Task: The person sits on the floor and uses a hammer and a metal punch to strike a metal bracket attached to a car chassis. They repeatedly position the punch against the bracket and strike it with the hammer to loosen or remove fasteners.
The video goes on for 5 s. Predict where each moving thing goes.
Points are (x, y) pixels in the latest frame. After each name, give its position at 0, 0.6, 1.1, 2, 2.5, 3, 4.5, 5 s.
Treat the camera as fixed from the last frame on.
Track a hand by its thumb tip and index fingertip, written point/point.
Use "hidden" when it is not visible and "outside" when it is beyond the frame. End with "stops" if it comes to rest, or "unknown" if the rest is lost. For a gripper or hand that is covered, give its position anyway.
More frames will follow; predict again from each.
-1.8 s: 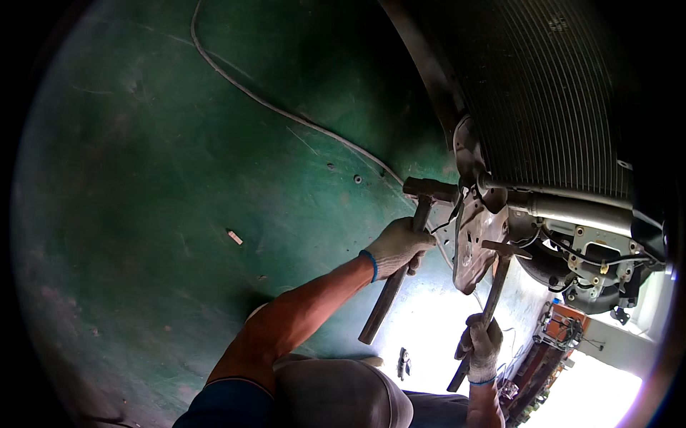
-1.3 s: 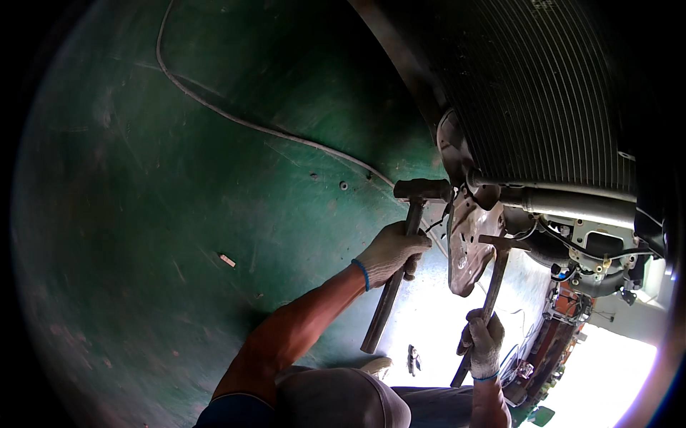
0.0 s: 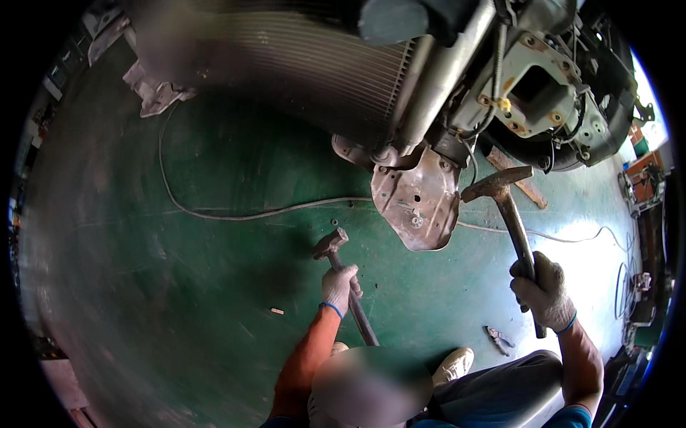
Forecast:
heavy block-head sledge hammer: (346, 282) (332, 293) (343, 296) stops
slim cross-peen hammer: (519, 238) (498, 255) (488, 256) (451, 191) (470, 236) (491, 197) (450, 248) (432, 249)
left hand: (353, 266)/(351, 273) (349, 289)/(339, 291) (354, 257)/(349, 253) (407, 230)/(409, 235) (401, 231)/(402, 230) (406, 227)/(407, 227) (413, 239)/(424, 202) (402, 238)/(411, 209)
right hand: (516, 282)/(516, 278) (505, 292)/(510, 291) (497, 291)/(505, 283) (462, 210)/(472, 203) (480, 255)/(488, 254) (482, 212)/(491, 206) (448, 248)/(441, 258) (434, 241)/(425, 252)

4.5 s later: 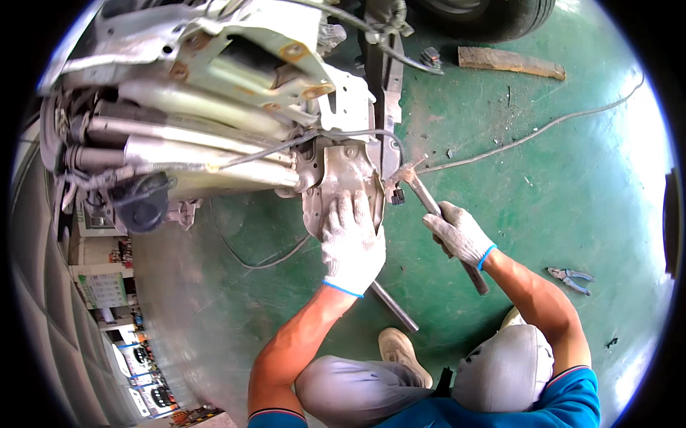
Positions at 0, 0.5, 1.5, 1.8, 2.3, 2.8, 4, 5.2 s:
heavy block-head sledge hammer: (377, 290) (377, 290) (377, 290) (377, 290) (377, 290) (377, 290) (376, 291) (380, 246)
slim cross-peen hammer: (434, 212) (408, 226) (445, 209) (410, 212) (420, 221) (480, 218) (472, 235) (435, 218)
black wire with plug connector: (386, 134) (386, 134) (361, 184) (350, 199) (354, 200) (307, 165) (327, 156) (327, 156)
left hand: (377, 230)/(359, 196) (365, 235)/(357, 205) (361, 195)/(355, 178) (380, 239)/(358, 213) (370, 237)/(370, 221) (272, 219)/(286, 199) (388, 292)/(367, 298) (371, 212)/(370, 218)
right hand: (426, 217)/(432, 225) (402, 219)/(405, 231) (437, 208)/(436, 219) (405, 218)/(404, 228) (411, 220)/(415, 231) (470, 213)/(471, 223) (461, 234)/(463, 241) (432, 217)/(423, 230)

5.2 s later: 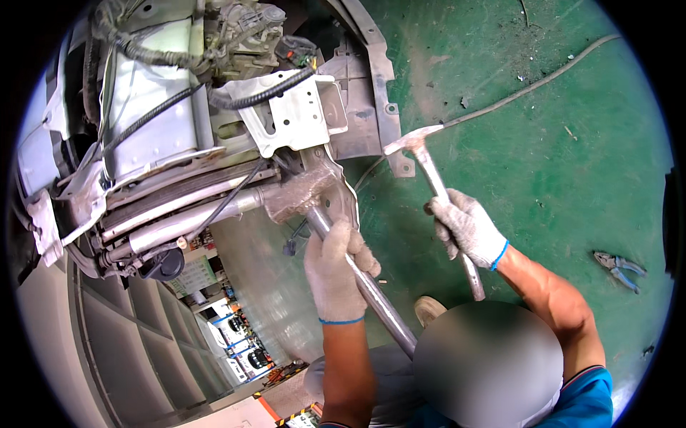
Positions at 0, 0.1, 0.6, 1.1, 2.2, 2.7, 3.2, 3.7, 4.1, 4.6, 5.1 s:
heavy block-head sledge hammer: (348, 262) (355, 250) (354, 229) (352, 230) (354, 235) (350, 236) (351, 235) (341, 236) (334, 248) (336, 259) (342, 258)
slim cross-peen hammer: (443, 198) (426, 194) (398, 203) (413, 193) (414, 191) (402, 202) (428, 179) (397, 199) (412, 199) (445, 188) (443, 196)
left hand: (342, 221)/(347, 224) (345, 222)/(350, 226) (342, 221)/(347, 222) (340, 223)/(343, 225) (340, 225)/(344, 227) (340, 220)/(350, 220) (338, 220)/(348, 221) (329, 219)/(340, 220) (331, 223)/(342, 223) (344, 234)/(347, 235) (342, 228)/(350, 232)
right hand: (435, 199)/(432, 211) (419, 200)/(417, 214) (394, 213)/(394, 227) (405, 203)/(410, 215) (397, 208)/(407, 222) (393, 218)/(403, 225) (410, 187)/(415, 202) (390, 212)/(402, 212) (397, 217)/(410, 226) (426, 193)/(429, 203) (405, 211)/(416, 217)

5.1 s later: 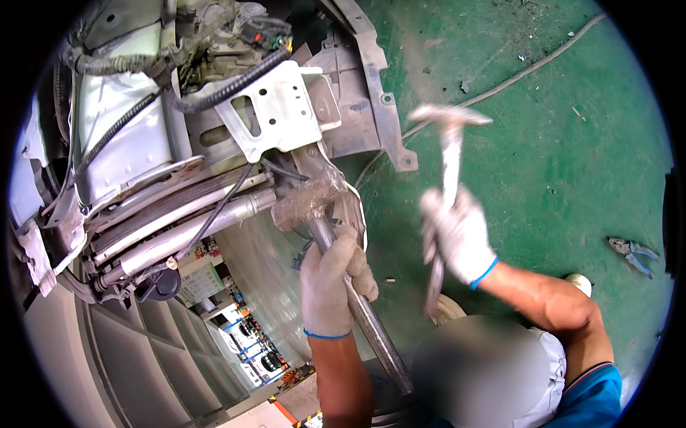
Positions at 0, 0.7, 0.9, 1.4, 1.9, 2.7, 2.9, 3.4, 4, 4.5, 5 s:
heavy block-head sledge hammer: (344, 272) (341, 275) (338, 273) (340, 271) (336, 278) (342, 282) (343, 276) (343, 280) (340, 285) (337, 284) (331, 280)
slim cross-peen hammer: (449, 190) (447, 184) (407, 209) (425, 181) (414, 194) (400, 198) (421, 169) (412, 212) (407, 217) (438, 181) (413, 216)
left hand: (343, 235)/(352, 238) (340, 233)/(350, 238) (338, 234)/(345, 243) (334, 231)/(350, 230) (336, 233)/(342, 245) (341, 234)/(345, 249) (339, 233)/(353, 231) (344, 237)/(354, 238) (341, 241)/(352, 240) (340, 245)/(351, 242) (328, 235)/(345, 232)
right hand: (409, 210)/(422, 215) (416, 193)/(427, 205) (392, 231)/(406, 230) (396, 209)/(411, 211) (399, 214)/(413, 213) (392, 219)/(409, 216) (396, 204)/(412, 203) (400, 235)/(415, 229) (399, 229)/(416, 223) (409, 206)/(424, 207) (401, 235)/(415, 229)

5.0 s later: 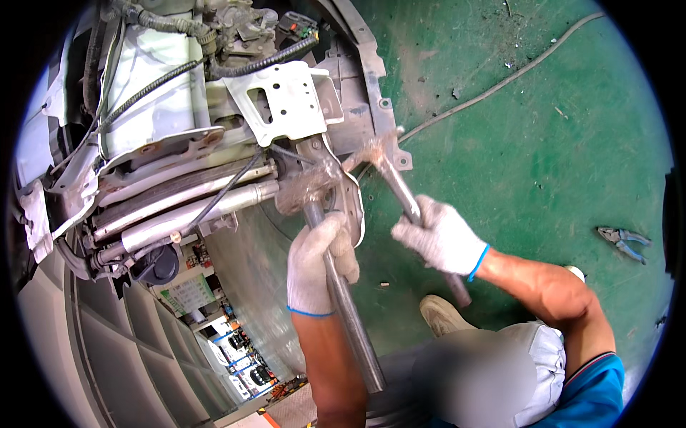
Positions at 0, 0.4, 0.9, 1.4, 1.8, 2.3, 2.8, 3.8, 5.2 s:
heavy block-head sledge hammer: (331, 263) (337, 262) (350, 280) (339, 273) (344, 278) (327, 284) (449, 265) (437, 216) (440, 218)
slim cross-peen hammer: (409, 207) (416, 185) (429, 209) (421, 219) (420, 221) (478, 196) (501, 178) (437, 177) (430, 177)
left hand: (330, 219)/(345, 218) (334, 215)/(345, 222) (353, 242)/(360, 236) (346, 245)/(353, 240) (351, 244)/(358, 238) (331, 265)/(327, 254) (447, 234)/(445, 232) (423, 179)/(428, 182) (424, 183)/(428, 186)
right hand: (398, 223)/(412, 220) (397, 205)/(410, 204) (413, 234)/(424, 233) (410, 238)/(424, 234) (408, 241)/(420, 235) (460, 214)/(469, 214) (484, 198)/(493, 197) (443, 209)/(464, 194) (439, 202)/(454, 186)

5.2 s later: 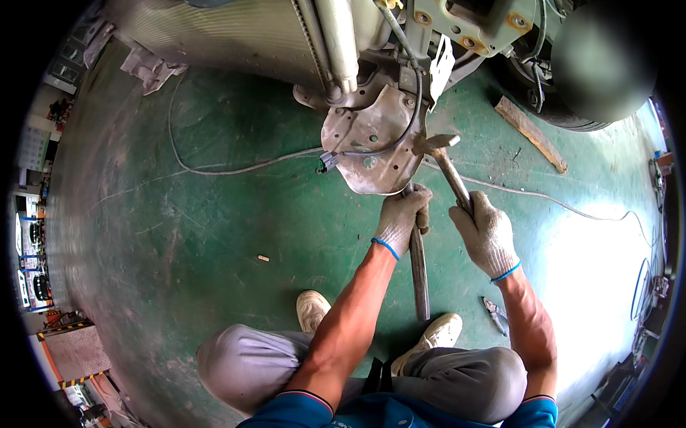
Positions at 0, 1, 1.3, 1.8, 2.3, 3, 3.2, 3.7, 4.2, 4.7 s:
heavy block-head sledge hammer: (415, 225) (415, 230) (414, 234) (412, 240) (409, 243) (403, 245) (409, 241) (405, 244) (414, 247) (418, 245)
slim cross-peen hammer: (460, 193) (512, 178) (455, 191) (447, 214) (449, 213) (454, 194) (453, 193) (451, 198) (460, 203) (445, 216)
left hand: (427, 194)/(424, 197) (432, 198)/(431, 202) (431, 202)/(429, 208) (423, 205)/(420, 208) (420, 213)/(417, 215) (416, 210)/(413, 213) (418, 206)/(415, 209) (416, 209)/(413, 213) (428, 220)/(426, 223) (431, 211)/(428, 215)
right hand: (455, 211)/(468, 209) (479, 203)/(489, 193) (453, 211)/(467, 209) (444, 234)/(457, 228) (448, 230)/(463, 227) (446, 221)/(463, 213) (449, 217)/(464, 210) (452, 224)/(466, 216) (456, 229)/(468, 226) (449, 243)/(460, 231)

